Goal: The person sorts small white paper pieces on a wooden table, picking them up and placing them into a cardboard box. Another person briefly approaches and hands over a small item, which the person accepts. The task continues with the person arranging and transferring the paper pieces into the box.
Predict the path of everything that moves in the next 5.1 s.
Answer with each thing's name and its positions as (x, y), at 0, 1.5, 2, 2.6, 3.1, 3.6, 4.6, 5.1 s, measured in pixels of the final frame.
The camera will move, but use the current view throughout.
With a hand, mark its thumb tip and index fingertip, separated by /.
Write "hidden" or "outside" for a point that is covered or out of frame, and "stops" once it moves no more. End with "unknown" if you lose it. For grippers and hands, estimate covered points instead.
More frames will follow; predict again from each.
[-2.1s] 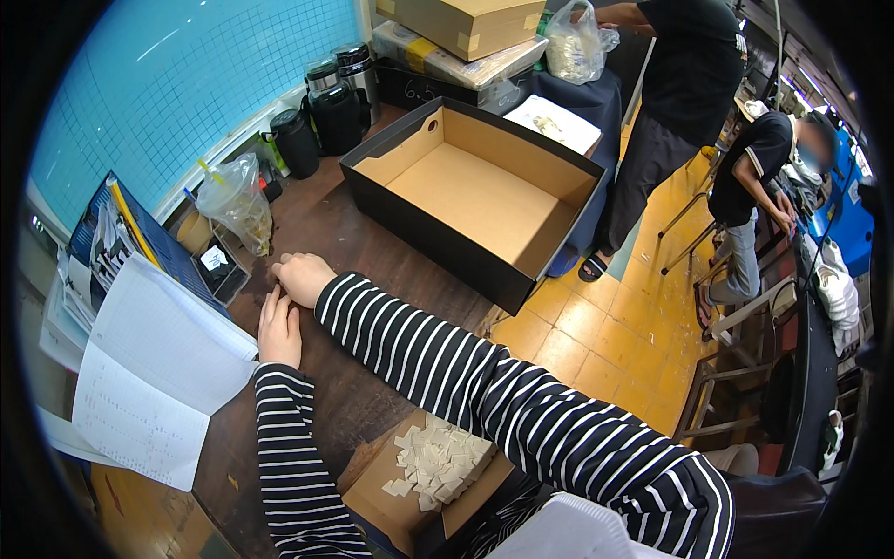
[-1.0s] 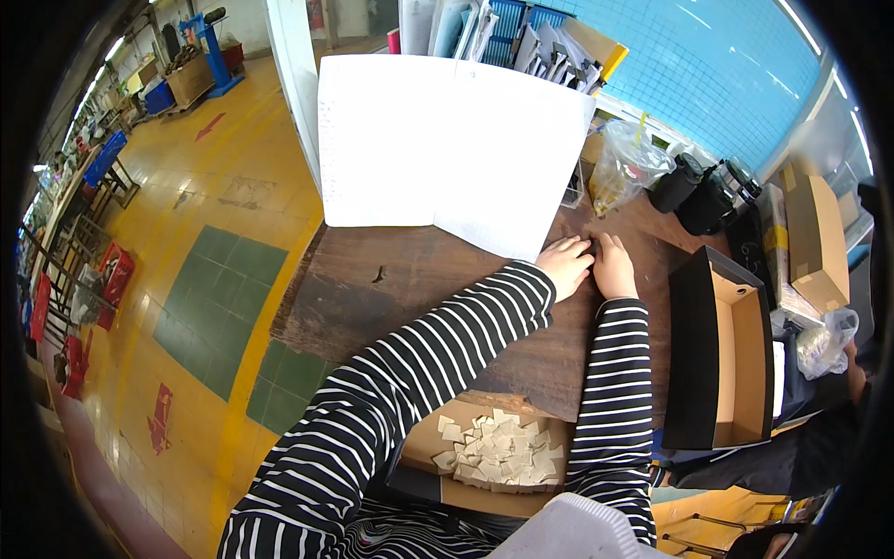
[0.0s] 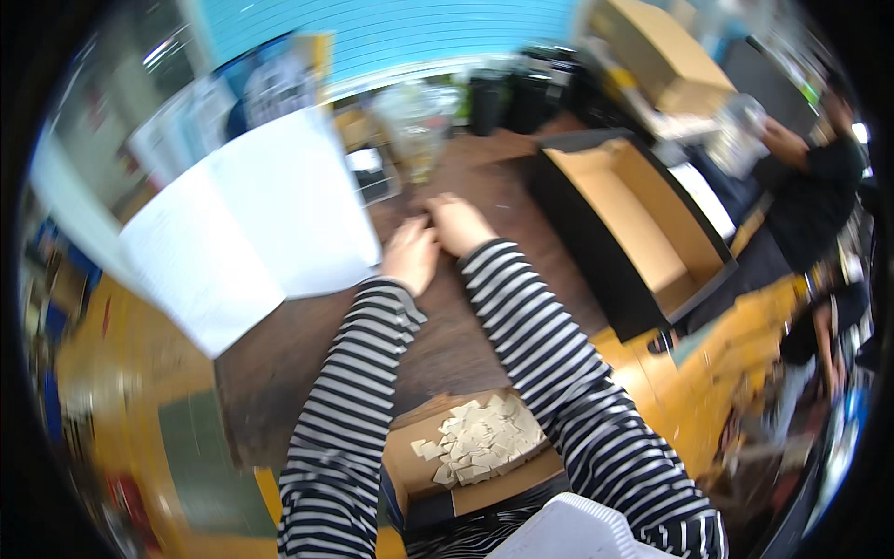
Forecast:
small white paper piece: hidden hidden hidden (476, 161) (409, 207) (409, 203) (491, 158) (487, 185)
left hand: (434, 245)/(431, 232) (418, 243)/(419, 227) (416, 243)/(419, 226) (437, 241)/(441, 222) (394, 208)/(397, 201) (393, 207)/(398, 202) (373, 254)/(376, 236) (400, 253)/(401, 235)
right hand: (434, 223)/(426, 207) (422, 226)/(418, 211) (421, 222)/(415, 210) (478, 160)/(473, 158) (419, 210)/(411, 211) (415, 212)/(408, 221) (489, 169)/(486, 174) (485, 191)/(480, 193)

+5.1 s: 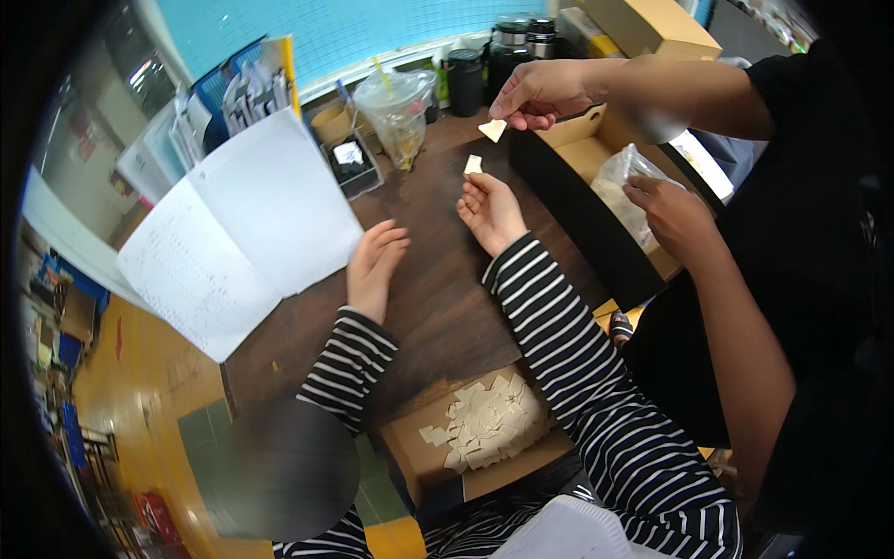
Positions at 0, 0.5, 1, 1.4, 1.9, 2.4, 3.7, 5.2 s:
small white paper piece: (474, 165) (470, 181) (471, 367) (506, 391) hidden hidden hidden hidden
left hand: (391, 242)/(391, 223) (467, 197)/(474, 181) (455, 383)/(455, 370) (480, 429)/(483, 397) (412, 232)/(456, 227) (423, 226)/(479, 198) (454, 223)/(476, 196) (424, 223)/(472, 199)
right hand: (472, 171)/(467, 174) (473, 192)/(463, 195) (485, 372)/(470, 363) (521, 387)/(509, 370) (540, 243)/(509, 225) (562, 219)/(537, 183) (556, 223)/(526, 197) (518, 296)/(521, 285)

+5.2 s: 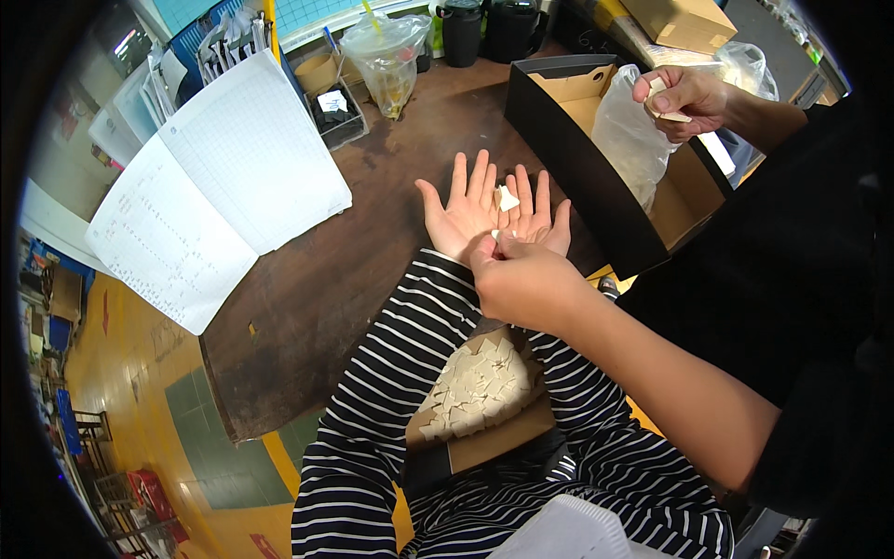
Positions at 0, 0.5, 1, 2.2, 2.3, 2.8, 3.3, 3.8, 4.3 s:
small white paper pieces: (507, 198) (494, 251) hidden hidden hidden hidden hidden hidden hidden
small white paper pieces: hidden hidden hidden (491, 281) (486, 320) hidden hidden hidden hidden
left hand: (411, 173)/(464, 151) (403, 229)/(458, 191) (390, 242)/(434, 209) (413, 240)/(468, 209) (410, 264)/(484, 237) (403, 283)/(469, 268) (391, 302)/(462, 250) (390, 334)/(474, 279) (415, 246)/(461, 215)
right hand: (510, 255)/(513, 243) (557, 229)/(520, 197) (574, 261)/(541, 230) (559, 246)/(522, 214) (562, 273)/(520, 244) (526, 265)/(528, 258) (509, 334)/(503, 328) (545, 336)/(525, 306) (569, 250)/(532, 224)

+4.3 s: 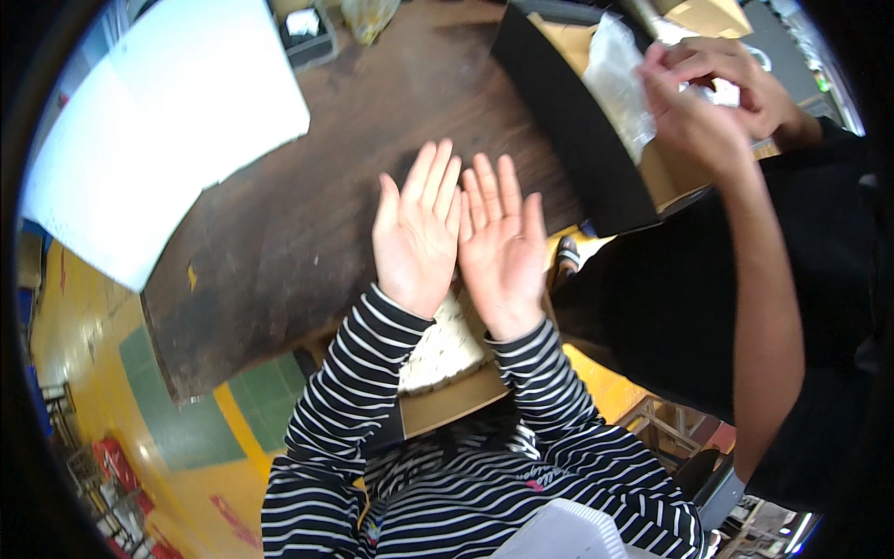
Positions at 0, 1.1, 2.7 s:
left hand: (375, 177)/(430, 147) (333, 300)/(415, 235) (362, 177)/(425, 141)
right hand: (547, 199)/(507, 166) (554, 282)/(500, 231) (452, 230)/(438, 191)

